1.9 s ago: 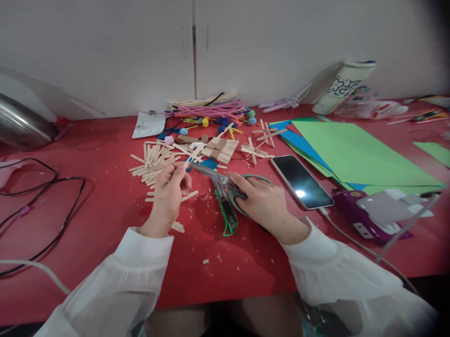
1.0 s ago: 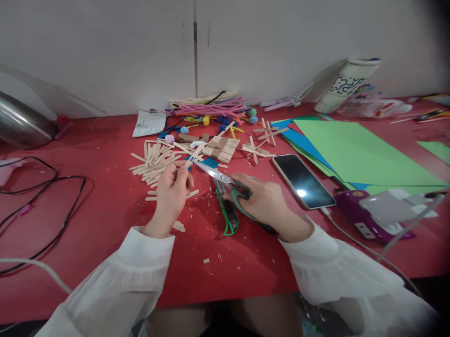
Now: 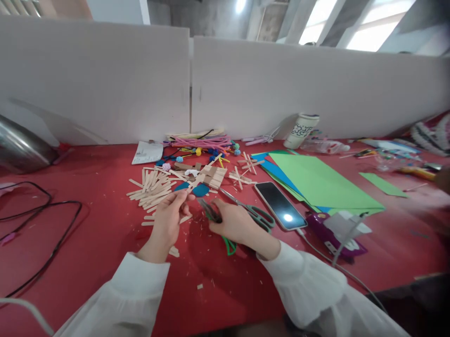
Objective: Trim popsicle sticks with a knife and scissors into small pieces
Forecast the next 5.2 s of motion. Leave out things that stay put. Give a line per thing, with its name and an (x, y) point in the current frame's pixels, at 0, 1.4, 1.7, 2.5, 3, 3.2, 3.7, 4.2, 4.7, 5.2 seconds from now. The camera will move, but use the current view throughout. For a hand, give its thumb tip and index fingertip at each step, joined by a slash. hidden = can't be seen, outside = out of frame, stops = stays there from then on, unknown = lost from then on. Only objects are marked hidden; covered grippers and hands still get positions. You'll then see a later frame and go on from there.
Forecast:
green utility knife: (219, 226) (218, 217) (216, 221) (220, 217) (220, 218) (219, 218) (201, 200) (211, 208) (223, 216) (219, 216)
notched wooden popsicle stick: (193, 186) (199, 192) (198, 193) (199, 192) (199, 192) (199, 193) (200, 196) (199, 197) (198, 191) (197, 192)
left hand: (187, 191)/(187, 193) (191, 198)/(195, 200) (191, 199)/(194, 201) (196, 196)/(197, 202) (195, 197)/(197, 203) (195, 198)/(197, 202) (196, 201)/(199, 205) (194, 202)/(195, 209) (194, 196)/(195, 201) (193, 198)/(196, 200)
right hand: (213, 219)/(212, 210) (217, 221)/(205, 197) (211, 226)/(204, 199) (221, 217)/(205, 198) (222, 215)/(206, 199) (223, 216)/(205, 201) (224, 220)/(206, 203) (227, 221)/(206, 204) (220, 216)/(208, 196) (216, 221)/(206, 198)

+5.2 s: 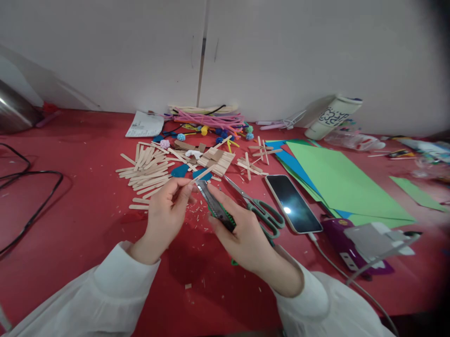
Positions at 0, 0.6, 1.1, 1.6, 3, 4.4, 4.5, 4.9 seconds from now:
left hand: (190, 186)/(193, 188) (190, 184)/(191, 187) (192, 184)/(193, 188) (192, 184)/(193, 188) (196, 182)/(196, 179) (202, 192)/(198, 196) (197, 188)/(194, 192) (194, 189)/(194, 192)
right hand: (215, 217)/(206, 187) (214, 216)/(208, 184) (219, 215)/(207, 187) (219, 214)/(208, 186) (223, 211)/(209, 185) (222, 212)/(211, 183) (221, 213)/(209, 184) (218, 216)/(204, 189)

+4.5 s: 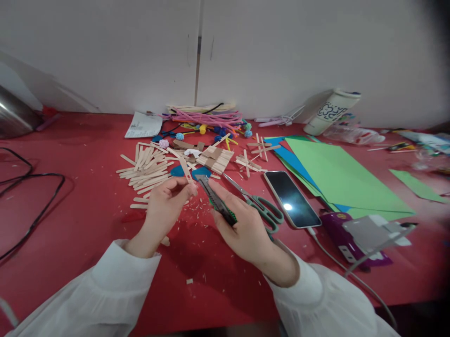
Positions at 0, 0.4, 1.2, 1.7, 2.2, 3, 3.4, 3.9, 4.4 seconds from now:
green utility knife: (225, 211) (221, 213) (220, 229) (218, 222) (226, 228) (235, 198) (235, 198) (241, 190) (220, 203)
notched wooden popsicle stick: (187, 173) (190, 177) (190, 179) (189, 180) (185, 177) (212, 201) (209, 200) (212, 201) (194, 171)
left hand: (196, 186)/(193, 189) (193, 187)/(193, 190) (190, 186)/(190, 190) (190, 188)/(191, 192) (190, 186)/(188, 190) (209, 198)/(205, 206) (205, 194)/(200, 204) (209, 198)/(205, 213) (193, 187)/(193, 189)
right hand: (219, 210)/(207, 182) (217, 212)/(203, 186) (206, 219)/(200, 185) (206, 221)/(200, 187) (212, 215)/(204, 183) (222, 189)/(229, 188) (221, 190)/(228, 186) (227, 187)/(235, 181) (212, 206)/(209, 189)

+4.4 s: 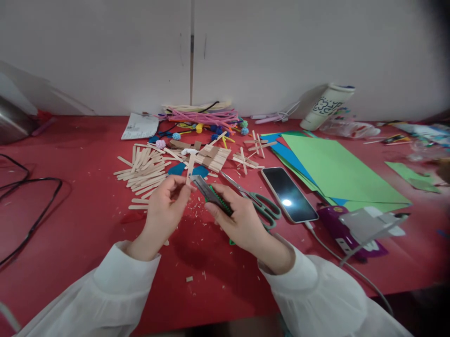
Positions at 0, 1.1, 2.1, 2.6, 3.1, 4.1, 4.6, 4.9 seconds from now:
green utility knife: (217, 201) (213, 207) (228, 194) (234, 185) (216, 198) (214, 203) (216, 197) (223, 192)
notched wooden popsicle stick: (190, 170) (188, 173) (188, 191) (200, 187) (184, 180) (185, 179) (196, 173) (195, 177)
left hand: (190, 186)/(190, 188) (194, 188)/(191, 192) (201, 191)/(198, 197) (194, 180)/(193, 191) (183, 173)/(179, 182) (181, 174)/(175, 183) (187, 180)/(187, 189) (187, 182)/(188, 190)
right hand: (209, 204)/(205, 188) (206, 209)/(204, 181) (212, 193)/(222, 191) (220, 187)/(226, 183) (211, 198)/(215, 199) (208, 197)/(212, 205) (211, 196)/(214, 199) (216, 195)/(214, 193)

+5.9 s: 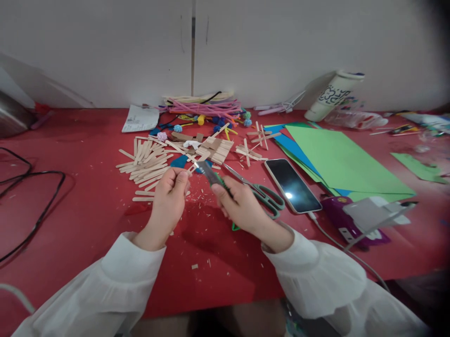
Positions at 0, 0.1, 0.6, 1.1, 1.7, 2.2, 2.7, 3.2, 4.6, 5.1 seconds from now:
green utility knife: (219, 186) (222, 185) (240, 171) (229, 181) (223, 190) stops
notched wooden popsicle stick: (195, 167) (195, 166) (200, 170) (201, 176) (204, 168) (199, 161) stops
left hand: (187, 173)/(187, 179) (188, 173)/(188, 180) (191, 175)/(187, 183) (213, 182)/(206, 192) (194, 176)/(196, 183) (189, 176)/(192, 175) stops
right hand: (213, 184)/(224, 197) (213, 183)/(224, 196) (230, 171)/(233, 180) (211, 188)/(221, 187) (220, 193)/(215, 178) (215, 189)/(218, 185) (214, 190)/(218, 184) (214, 188)/(219, 182) (212, 188)/(217, 183) (213, 187)/(217, 185)

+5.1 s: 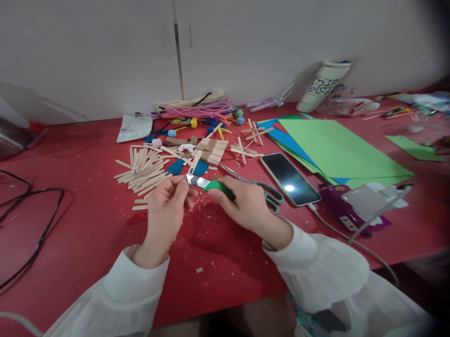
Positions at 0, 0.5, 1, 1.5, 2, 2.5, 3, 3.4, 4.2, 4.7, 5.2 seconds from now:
green utility knife: (220, 188) (219, 191) (221, 183) (243, 166) (255, 154) (247, 101) (247, 81) (230, 93) (225, 109) (228, 103) (241, 113)
notched wooden popsicle stick: (193, 168) (193, 169) (197, 170) (191, 165) (193, 167) (206, 113) (185, 96) (165, 78) (168, 79) (168, 86) (180, 92)
left hand: (187, 180)/(187, 181) (186, 181)/(189, 181) (188, 182)/(189, 182) (181, 178)/(183, 180) (185, 167)/(179, 184) (198, 112)/(199, 124) (185, 88)/(185, 107) (155, 70)/(161, 97) (157, 72)/(166, 97) (155, 80)/(163, 103) (168, 85)/(174, 108)
right hand: (210, 190)/(215, 187) (213, 189)/(219, 200) (213, 186)/(221, 200) (244, 161)/(229, 172) (245, 151)/(238, 158) (224, 99)/(230, 125) (226, 63)/(224, 82) (213, 107)/(191, 52) (213, 123)/(189, 72) (220, 122)/(189, 57) (235, 123)/(198, 81)

